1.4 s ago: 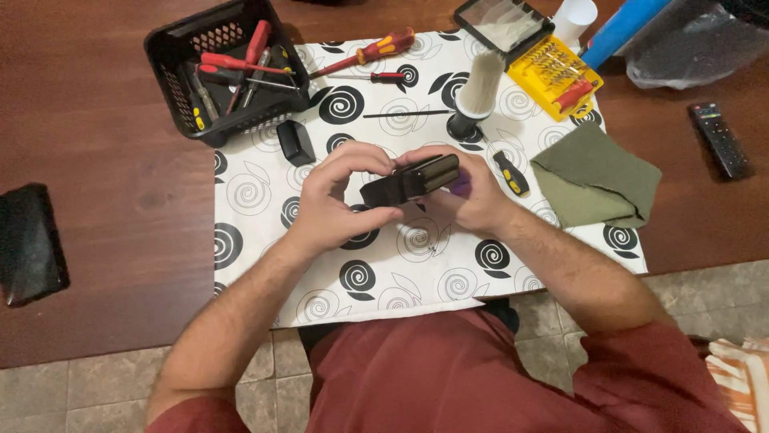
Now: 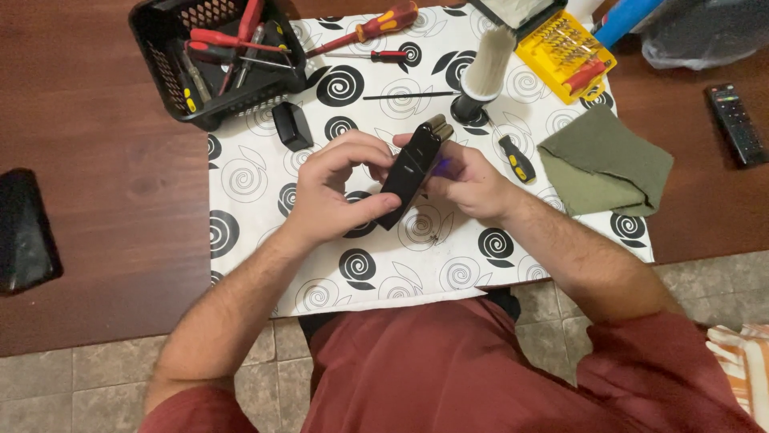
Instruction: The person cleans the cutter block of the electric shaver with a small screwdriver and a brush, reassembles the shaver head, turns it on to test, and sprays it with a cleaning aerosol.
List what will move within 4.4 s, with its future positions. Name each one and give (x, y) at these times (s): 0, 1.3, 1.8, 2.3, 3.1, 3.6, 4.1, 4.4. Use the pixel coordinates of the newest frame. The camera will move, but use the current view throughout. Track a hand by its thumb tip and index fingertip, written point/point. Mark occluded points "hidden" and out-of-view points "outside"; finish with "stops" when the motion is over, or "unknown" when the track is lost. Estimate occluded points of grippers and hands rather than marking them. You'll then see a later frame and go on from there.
left hand: (405, 199)/(391, 164) (397, 182)/(384, 141) (398, 181)/(386, 142) (397, 182)/(386, 143) (399, 182)/(388, 141) (401, 179)/(396, 140) (393, 173)/(403, 133) (391, 178)/(407, 133)
right hand: (413, 191)/(393, 148) (430, 188)/(420, 136) (431, 188)/(423, 137) (431, 190)/(423, 138) (434, 191)/(425, 140) (437, 197)/(429, 140) (438, 226)/(422, 150) (436, 236)/(421, 158)

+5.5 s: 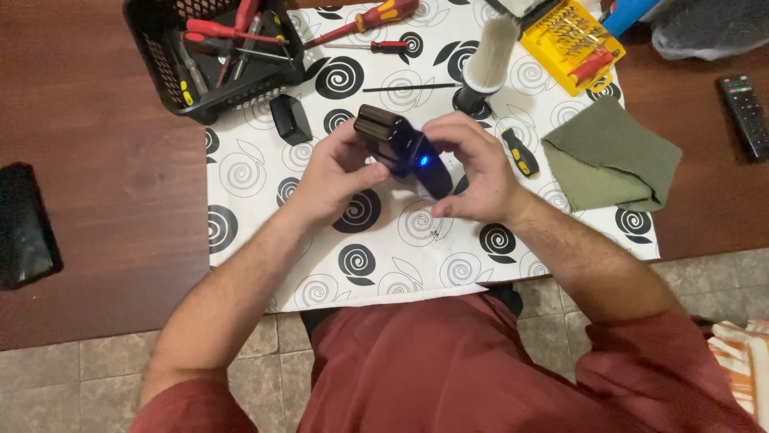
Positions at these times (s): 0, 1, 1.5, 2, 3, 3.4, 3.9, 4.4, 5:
black electric foil shaver: (404, 150) (410, 147) (430, 171) (466, 315) (446, 299) (452, 305) (462, 309) (465, 308) (468, 301)
left hand: (388, 167)/(389, 125) (398, 172)/(385, 134) (419, 259)/(398, 162) (413, 364)/(447, 398) (392, 334)/(446, 369) (405, 344)/(457, 377) (412, 334)/(455, 384) (410, 332)/(456, 382) (405, 343)/(459, 384)
right hand: (427, 216)/(422, 134) (403, 175)/(410, 135) (433, 217)/(419, 193) (488, 313)/(407, 307) (461, 303)/(373, 290) (463, 309)/(376, 297) (469, 311)/(386, 306) (476, 311)/(389, 305) (473, 305)/(389, 296)

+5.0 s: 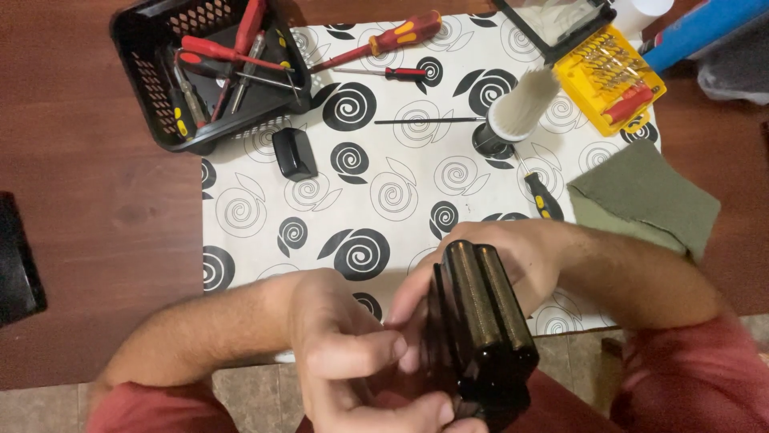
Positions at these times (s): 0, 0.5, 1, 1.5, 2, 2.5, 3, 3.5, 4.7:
black electric foil shaver: (481, 334) (490, 302) (498, 258) (469, 245) (475, 316) (473, 329) (471, 324) (471, 322) (462, 287)
left hand: (412, 377)/(468, 423) (431, 377)/(455, 388) (446, 314)/(420, 195) (421, 280)/(445, 197) (414, 320)/(470, 277) (411, 334)/(466, 292) (414, 331)/(470, 288) (413, 330)/(472, 285) (411, 298)/(466, 247)
right hand: (488, 342)/(395, 321) (519, 379)/(442, 300) (450, 302)/(478, 208) (519, 374)/(510, 230) (490, 353)/(517, 384) (505, 391)/(501, 404) (497, 368)/(497, 395) (497, 349)/(498, 388) (485, 413)/(529, 285)

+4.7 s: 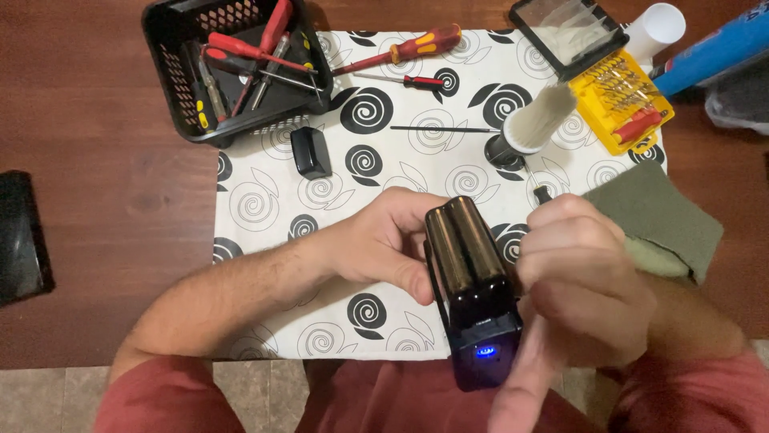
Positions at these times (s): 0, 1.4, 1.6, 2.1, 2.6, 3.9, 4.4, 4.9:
black electric foil shaver: (473, 292) (512, 225) (513, 212) (518, 215) (504, 185) (494, 152) (442, 200) (442, 236)
left hand: (424, 300)/(479, 254) (471, 254)/(475, 179) (470, 240)/(471, 169) (465, 236)/(468, 171) (465, 221)/(457, 151) (458, 197)/(446, 133) (404, 216)/(437, 169) (406, 243)/(461, 193)
right hand: (492, 417)/(541, 294) (494, 260)/(521, 182) (466, 260)/(504, 161) (458, 241)/(499, 175) (491, 217)/(518, 141) (465, 209)/(491, 104) (467, 315)/(481, 169) (459, 339)/(483, 217)

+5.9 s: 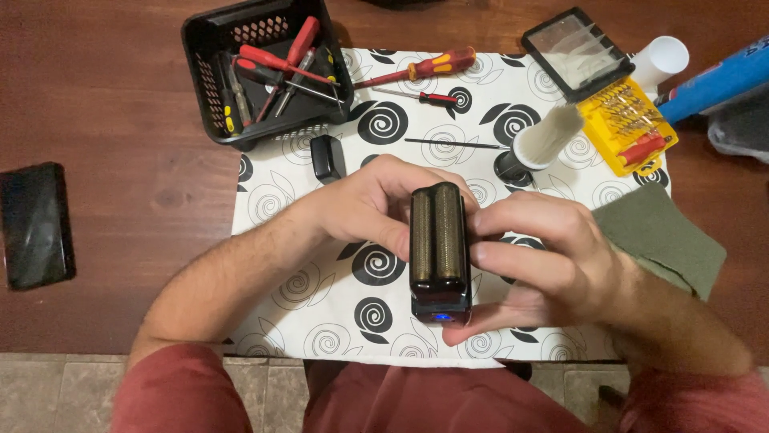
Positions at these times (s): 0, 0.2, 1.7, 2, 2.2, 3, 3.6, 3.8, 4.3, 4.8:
black electric foil shaver: (440, 251) (441, 249) (476, 181) (465, 187) (448, 187) (452, 191) stops
left hand: (410, 253)/(464, 225) (411, 253)/(468, 216) (456, 218)/(442, 160) (453, 236)/(437, 168) stops
right hand: (445, 336)/(488, 252) (447, 335)/(489, 244) (461, 273)/(531, 190) (452, 257)/(503, 187) (437, 253)/(484, 185) (444, 256)/(491, 195) (443, 255)/(490, 198) (442, 257)/(487, 202) (442, 254)/(489, 201) (445, 247)/(495, 205)

